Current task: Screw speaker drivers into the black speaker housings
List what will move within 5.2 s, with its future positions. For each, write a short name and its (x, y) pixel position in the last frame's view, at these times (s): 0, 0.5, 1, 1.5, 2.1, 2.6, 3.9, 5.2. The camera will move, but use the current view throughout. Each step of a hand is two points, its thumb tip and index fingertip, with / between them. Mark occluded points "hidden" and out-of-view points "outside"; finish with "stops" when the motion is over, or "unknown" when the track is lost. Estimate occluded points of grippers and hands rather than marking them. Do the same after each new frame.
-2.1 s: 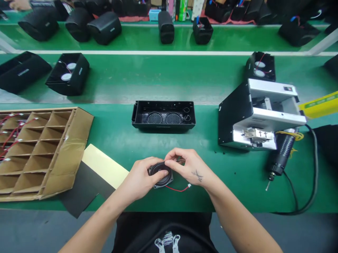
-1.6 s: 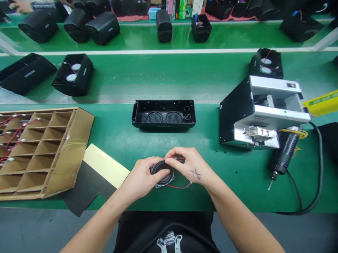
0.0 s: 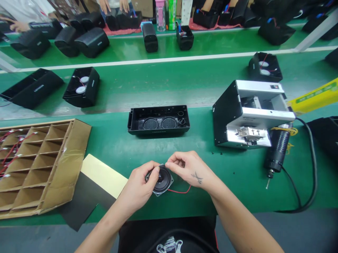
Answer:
round black speaker driver with red wire: (161, 179) (157, 176) (151, 177) (150, 183) (153, 187) (153, 186) (148, 187) (153, 188)
thin black foam strip: (162, 166) (158, 161) (153, 165) (153, 170) (157, 171) (157, 172) (156, 170) (161, 173)
left hand: (160, 167)/(164, 173) (153, 164)/(154, 172) (145, 166)/(155, 167) (144, 171)/(153, 173) (148, 174)/(156, 177) (150, 173)/(156, 177) (144, 174)/(155, 175) (151, 174)/(157, 179)
right hand: (166, 165)/(169, 171) (163, 156)/(166, 160) (164, 166)/(167, 173) (163, 166)/(163, 173) (166, 166)/(166, 174) (166, 169)/(165, 172) (169, 162)/(171, 171) (171, 169)/(174, 178)

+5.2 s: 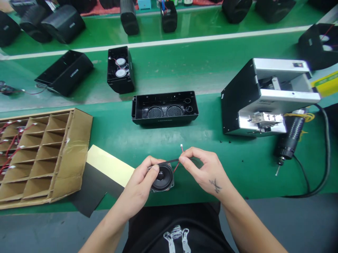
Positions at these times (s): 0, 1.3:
right hand: (180, 158)/(183, 166) (179, 164)/(182, 173)

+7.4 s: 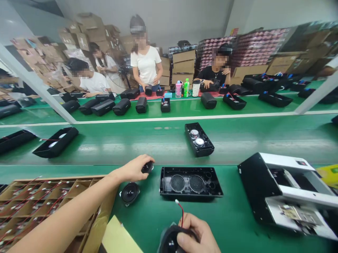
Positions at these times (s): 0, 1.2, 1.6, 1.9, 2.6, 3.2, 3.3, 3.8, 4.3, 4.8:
round black speaker driver with red wire: (148, 167) (146, 180) stops
left hand: (148, 172)/(152, 163) outside outside outside outside outside outside outside outside outside

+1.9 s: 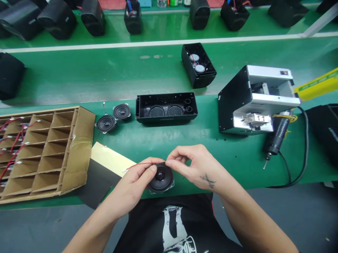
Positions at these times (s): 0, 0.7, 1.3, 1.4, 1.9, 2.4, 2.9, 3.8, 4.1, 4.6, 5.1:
round black speaker driver with red wire: (161, 177) (163, 178) (165, 177) (165, 177) (165, 172) (167, 169) (177, 177) (172, 177) (173, 175) stops
thin black foam strip: (162, 164) (168, 162) (169, 164) (169, 163) (171, 161) (175, 155) (182, 159) (174, 160) (176, 161) stops
left hand: (158, 164)/(167, 163) (162, 162)/(167, 169) (162, 162)/(166, 169) (162, 161)/(164, 168) (165, 158)/(163, 164) (165, 155)/(162, 162) (128, 208)/(162, 165) (171, 166)/(181, 161) (172, 164)/(180, 163) (171, 163)/(176, 171) (173, 161)/(176, 168)
right hand: (166, 163)/(170, 168) (175, 161)/(178, 167) (176, 164)/(180, 171) (177, 164)/(180, 171) (178, 162)/(182, 170) (173, 165)/(175, 156) (178, 168)/(179, 166) (183, 156)/(184, 160) (186, 158)/(187, 163) (183, 160)/(187, 164) (185, 160)/(187, 166)

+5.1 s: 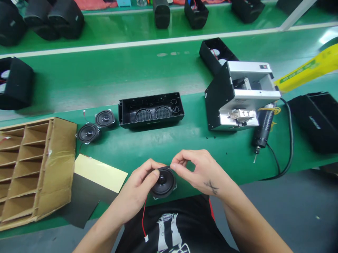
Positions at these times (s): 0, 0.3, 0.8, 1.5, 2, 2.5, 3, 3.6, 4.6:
round black speaker driver with red wire: (163, 181) (164, 181) (166, 180) (167, 180) (167, 179) (167, 178) (164, 174) (165, 177) (166, 178)
thin black foam strip: (166, 167) (166, 166) (168, 167) (168, 166) (169, 165) (170, 165) (169, 162) (170, 165) (173, 168)
left hand: (160, 168)/(165, 174) (161, 167)/(164, 174) (165, 166)/(163, 174) (167, 166)/(172, 172) (167, 164)/(171, 173) (173, 164)/(172, 173) (170, 161)/(169, 169) (172, 164)/(171, 173) (173, 164)/(170, 171)
right hand: (172, 165)/(175, 171) (171, 164)/(175, 170) (173, 165)/(175, 171) (174, 164)/(177, 170) (174, 165)/(179, 173) (174, 165)/(179, 173) (174, 160)/(176, 165) (174, 164)/(176, 169) (179, 169)/(180, 171)

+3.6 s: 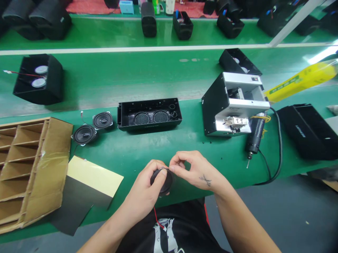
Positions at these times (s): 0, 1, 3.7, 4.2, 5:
round black speaker driver with red wire: (162, 181) (163, 181) hidden (137, 184) (140, 187)
round black speaker driver with red wire: (102, 120) (102, 120) (106, 117) (167, 136) (191, 177)
right hand: (171, 168)/(173, 173) (175, 173)/(176, 176) (110, 113)/(116, 114) (170, 138)/(169, 126) (199, 185)/(184, 171)

